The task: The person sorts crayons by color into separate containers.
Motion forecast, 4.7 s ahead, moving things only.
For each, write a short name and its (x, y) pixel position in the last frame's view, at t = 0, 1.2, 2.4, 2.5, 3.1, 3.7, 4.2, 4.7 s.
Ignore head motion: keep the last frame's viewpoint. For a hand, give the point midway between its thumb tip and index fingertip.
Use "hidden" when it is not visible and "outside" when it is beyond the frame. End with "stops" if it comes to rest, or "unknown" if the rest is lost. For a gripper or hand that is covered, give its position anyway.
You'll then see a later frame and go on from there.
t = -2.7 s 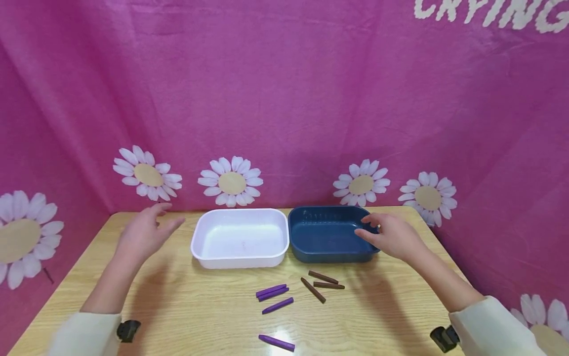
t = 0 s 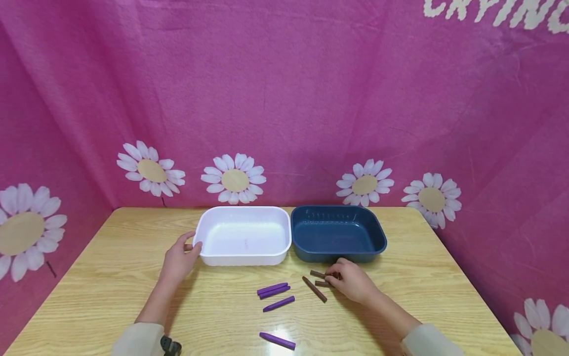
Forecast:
brown crayon: (322, 276) (322, 267) (292, 247) (290, 246) (276, 244) (259, 245) stops
right hand: (327, 273) (326, 265) (299, 247) (297, 247) (282, 242) (267, 243) (263, 243) (263, 237)

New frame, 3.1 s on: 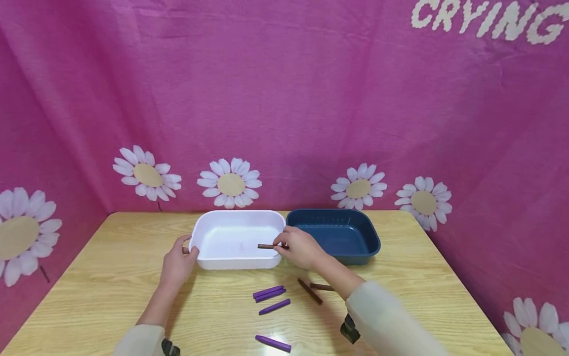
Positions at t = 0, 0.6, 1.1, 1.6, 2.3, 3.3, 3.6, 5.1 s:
brown crayon: (271, 246) (255, 247) (252, 247) (252, 244) stops
right hand: (278, 245) (263, 246) (259, 245) (259, 240) (268, 237) (280, 240) (285, 243) (319, 275)

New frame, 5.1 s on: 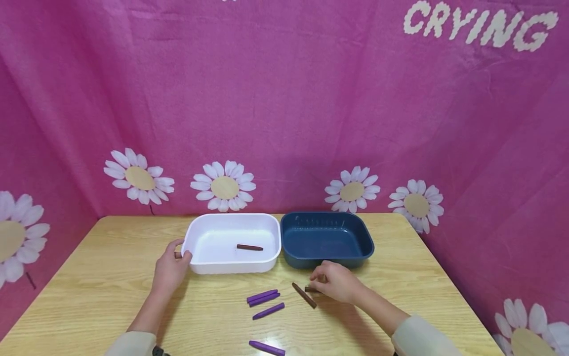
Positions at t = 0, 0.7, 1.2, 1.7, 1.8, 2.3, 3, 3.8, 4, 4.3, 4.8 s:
brown crayon: (315, 290) (315, 290) (319, 290) (320, 286) (320, 284) (318, 279) (309, 273) (303, 267) (300, 265) (295, 262) (288, 258)
right hand: (313, 278) (327, 286) (327, 288) (329, 283) (329, 282) (327, 276) (319, 272) (312, 265) (309, 264) (303, 261) (297, 258)

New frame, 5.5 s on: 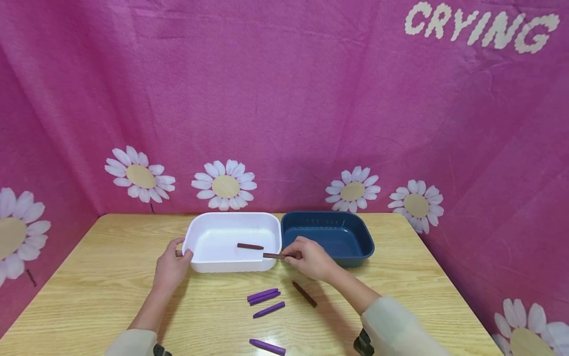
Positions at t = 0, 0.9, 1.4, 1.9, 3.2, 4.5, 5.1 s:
brown crayon: (278, 256) (259, 250) (251, 249) (249, 248) hidden hidden hidden
right hand: (287, 256) (271, 249) (263, 247) (260, 246) (265, 241) (298, 266) (310, 282)

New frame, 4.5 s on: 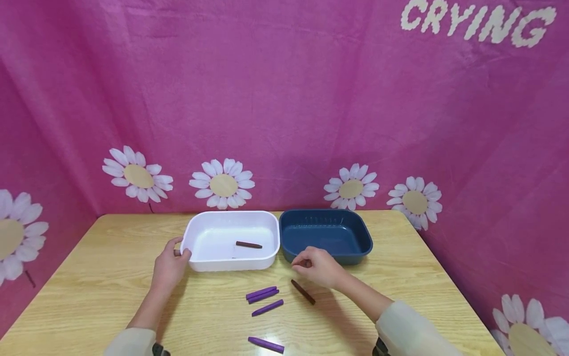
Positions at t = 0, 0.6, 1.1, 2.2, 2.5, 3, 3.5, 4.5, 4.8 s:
brown crayon: (303, 292) (303, 292) (302, 291) (300, 291) (300, 286) (299, 276) (295, 265) (279, 252) (273, 247)
right hand: (296, 264) (308, 280) (306, 288) (306, 289) (306, 285) (305, 274) (300, 264) (285, 252) (280, 247)

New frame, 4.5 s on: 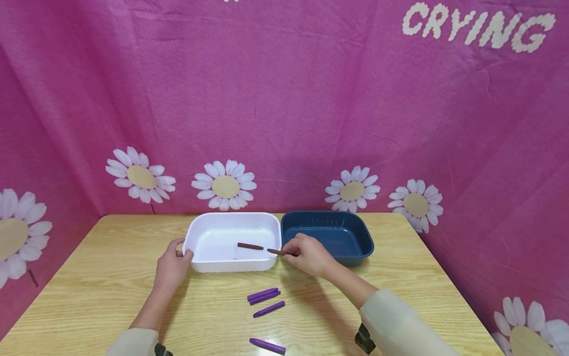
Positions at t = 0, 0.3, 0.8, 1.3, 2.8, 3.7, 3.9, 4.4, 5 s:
brown crayon: (281, 253) (275, 248) (270, 246) (260, 247) (251, 250) stops
right hand: (287, 253) (282, 249) (276, 245) (266, 246) (258, 244) (270, 235) (279, 233) (299, 233) (329, 231)

